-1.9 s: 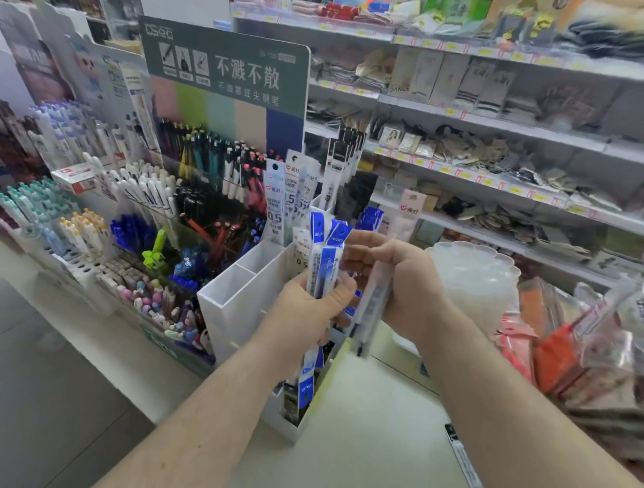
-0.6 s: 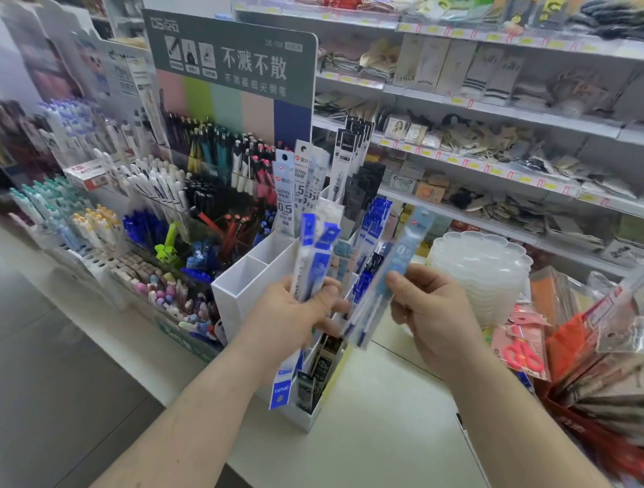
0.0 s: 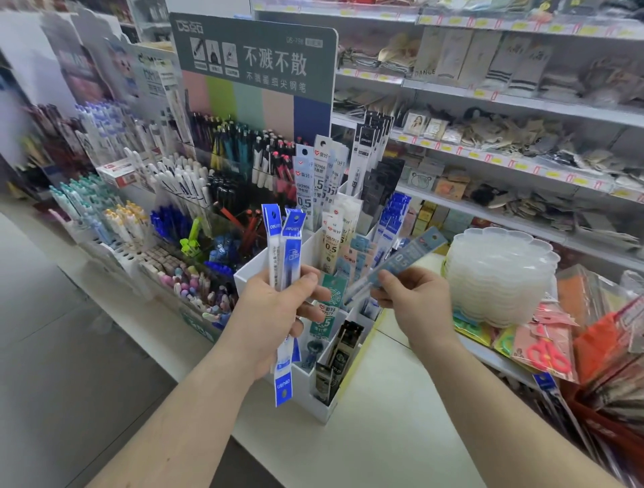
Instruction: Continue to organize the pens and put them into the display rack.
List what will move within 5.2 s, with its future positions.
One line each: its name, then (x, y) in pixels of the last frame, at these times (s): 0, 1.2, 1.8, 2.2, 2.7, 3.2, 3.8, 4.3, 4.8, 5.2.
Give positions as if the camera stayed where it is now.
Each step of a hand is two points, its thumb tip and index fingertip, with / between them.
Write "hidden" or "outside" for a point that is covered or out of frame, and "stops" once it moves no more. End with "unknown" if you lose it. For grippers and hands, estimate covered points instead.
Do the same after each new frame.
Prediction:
pastel blue and pink refill packs: (395, 265) (357, 281) hidden hidden hidden hidden hidden hidden hidden hidden
bunch of blue-and-white refill packs: (285, 300) (304, 310) (341, 294) (340, 291) (362, 312) (370, 309) (378, 310) (362, 310) (341, 309) (348, 315)
blue-and-white refill packs: hidden hidden (371, 306) (417, 280) (418, 332) (427, 297) (428, 305) (422, 306) (409, 323) (396, 321)
left hand: (309, 274)/(314, 277) (331, 298)/(336, 285) (369, 285)/(376, 269) (364, 283)/(369, 274) (393, 309)/(398, 310) (401, 306)/(404, 298) (408, 303)/(412, 303) (391, 303)/(399, 300) (383, 307)/(372, 297) (391, 312)/(379, 301)
right hand: (382, 273)/(380, 276) (364, 296)/(357, 296) (359, 324)/(381, 317) (414, 304)/(417, 300) (434, 307)/(432, 316) (408, 293)/(405, 297) (401, 296)/(395, 303) (416, 283)/(391, 292) (399, 304)/(394, 297) (392, 301)/(389, 298)

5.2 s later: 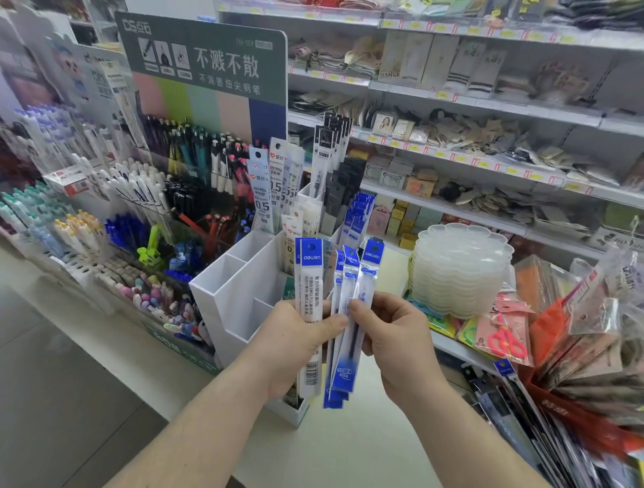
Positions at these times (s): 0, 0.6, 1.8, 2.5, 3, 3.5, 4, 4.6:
bunch of blue-and-white refill packs: (309, 317) (311, 307) (278, 272) (337, 293) (358, 305) (349, 300) (362, 231) (350, 242)
blue-and-white refill packs: (352, 320) (343, 327) (350, 240) (354, 225) stops
left hand: (349, 312)/(342, 301) (348, 310)/(348, 305) (300, 261)/(311, 262) (355, 318)/(354, 291) (349, 301)/(366, 295) (350, 318)/(368, 288) (333, 293)/(334, 268) (348, 310)/(352, 292)
right hand: (351, 300)/(349, 298) (342, 306)/(331, 300) (343, 251)/(344, 256) (370, 288)/(356, 265) (367, 285)/(361, 281) (348, 293)/(345, 291) (361, 231)/(362, 233) (341, 259)/(349, 256)

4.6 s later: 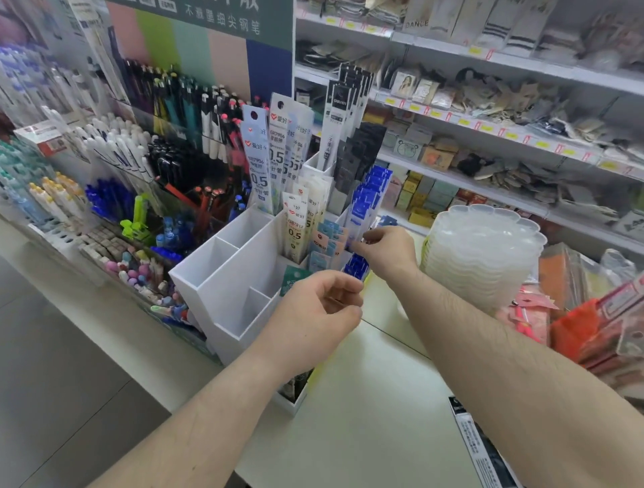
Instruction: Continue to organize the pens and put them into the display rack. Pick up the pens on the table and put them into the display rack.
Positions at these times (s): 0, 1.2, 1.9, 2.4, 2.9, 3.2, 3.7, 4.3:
bunch of black refill packs: hidden (480, 455) (431, 404) (479, 406) (448, 394) (392, 366) (369, 388) (416, 398)
pile of assorted refill packs: hidden (561, 481) (478, 433) (470, 448) stops
left hand: (357, 309)/(364, 289) (427, 451)/(434, 422) (375, 433)/(383, 410) (384, 420)/(390, 402) (461, 392)/(452, 361) (415, 387)/(410, 350) (390, 406)/(381, 380) (438, 424)/(436, 380)
right hand: (351, 241)/(360, 238) (450, 463)/(526, 434) (436, 444)/(454, 417) (465, 410)/(468, 393) (428, 391)/(437, 372) (371, 392)/(370, 357) outside outside

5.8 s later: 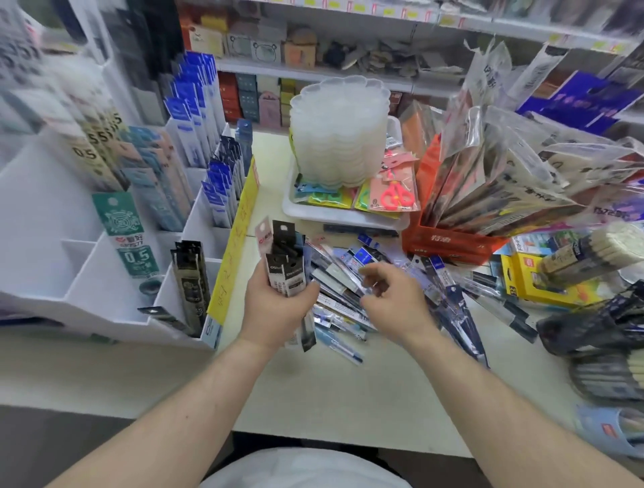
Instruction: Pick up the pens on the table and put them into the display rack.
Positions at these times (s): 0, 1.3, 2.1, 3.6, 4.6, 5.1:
bunch of black refill packs: (288, 277) (228, 260) (224, 269) (225, 253) (0, 175) outside
black-and-white refill packs: hidden hidden (251, 269) (249, 246) outside outside
left hand: (320, 285)/(312, 256) (254, 256)/(260, 243) (252, 268)/(261, 244) (263, 244)/(254, 219) (47, 149)/(28, 128) (42, 154)/(20, 133)
right hand: (364, 298)/(355, 272) (217, 335)/(214, 316) (243, 238)/(228, 226) (249, 180)/(229, 215) outside (79, 28)/(107, 37)

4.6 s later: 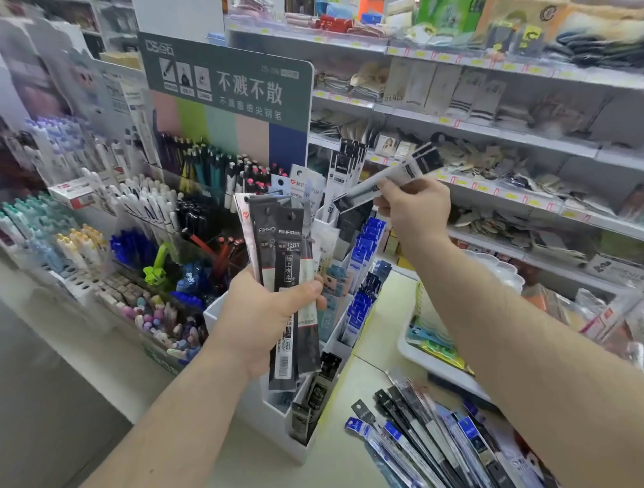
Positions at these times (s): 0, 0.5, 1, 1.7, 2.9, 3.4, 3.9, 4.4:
bunch of black refill packs: (285, 292) (282, 291) (314, 307) (371, 363) (364, 371) (368, 381) (365, 374) (364, 376)
black-and-white refill packs: (389, 178) (340, 184) (336, 188) stops
black refill packs with pale green band: hidden hidden hidden (409, 371) (415, 386) (402, 391) (415, 393) (412, 387)
left hand: (315, 285)/(309, 270) (313, 288)/(307, 274) (344, 308)/(343, 300) (398, 372)/(404, 348) (394, 379)/(391, 355) (392, 362)/(404, 367) (393, 377)/(389, 358) (394, 388)/(383, 360)
right hand: (381, 181)/(383, 184) (326, 202)/(338, 209) (354, 195)/(355, 208) (400, 334)/(400, 335) (407, 345)/(397, 346) (380, 355)/(383, 357) (419, 338)/(395, 353) (406, 339)/(396, 353)

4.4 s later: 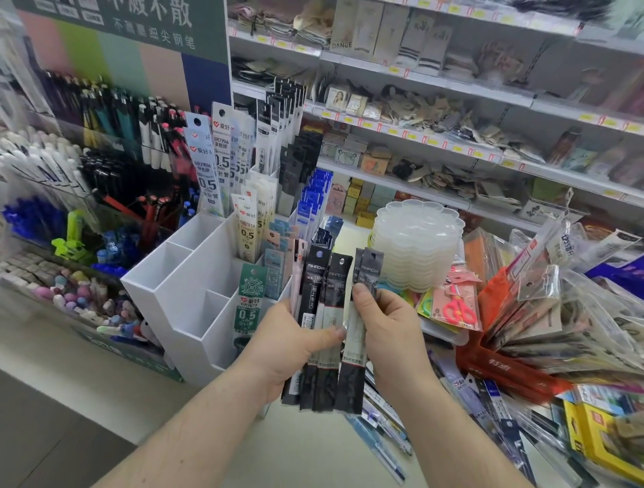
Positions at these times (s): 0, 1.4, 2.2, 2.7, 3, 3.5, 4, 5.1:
bunch of black refill packs: (314, 327) (306, 317) (238, 253) (233, 249) (237, 253) (256, 264) (299, 292) (301, 305)
black refill packs with pale green band: (358, 330) (339, 329) (341, 181) (297, 172) (291, 172) (295, 164) stops
black refill packs with pale green band: hidden hidden hidden hidden hidden hidden (336, 295) (339, 308)
left hand: (343, 334)/(332, 310) (335, 327)/(330, 304) (268, 244)/(257, 229) (265, 246)/(256, 229) (267, 247)/(256, 230) (290, 259)/(285, 245) (326, 302)/(336, 278) (330, 295)/(334, 290)
right hand: (352, 286)/(342, 301) (336, 299)/(338, 308) (337, 185)/(341, 183) (296, 178)/(297, 180) (282, 194)/(287, 198) (312, 185)/(307, 181) (331, 266)/(326, 272) (329, 279)/(328, 286)

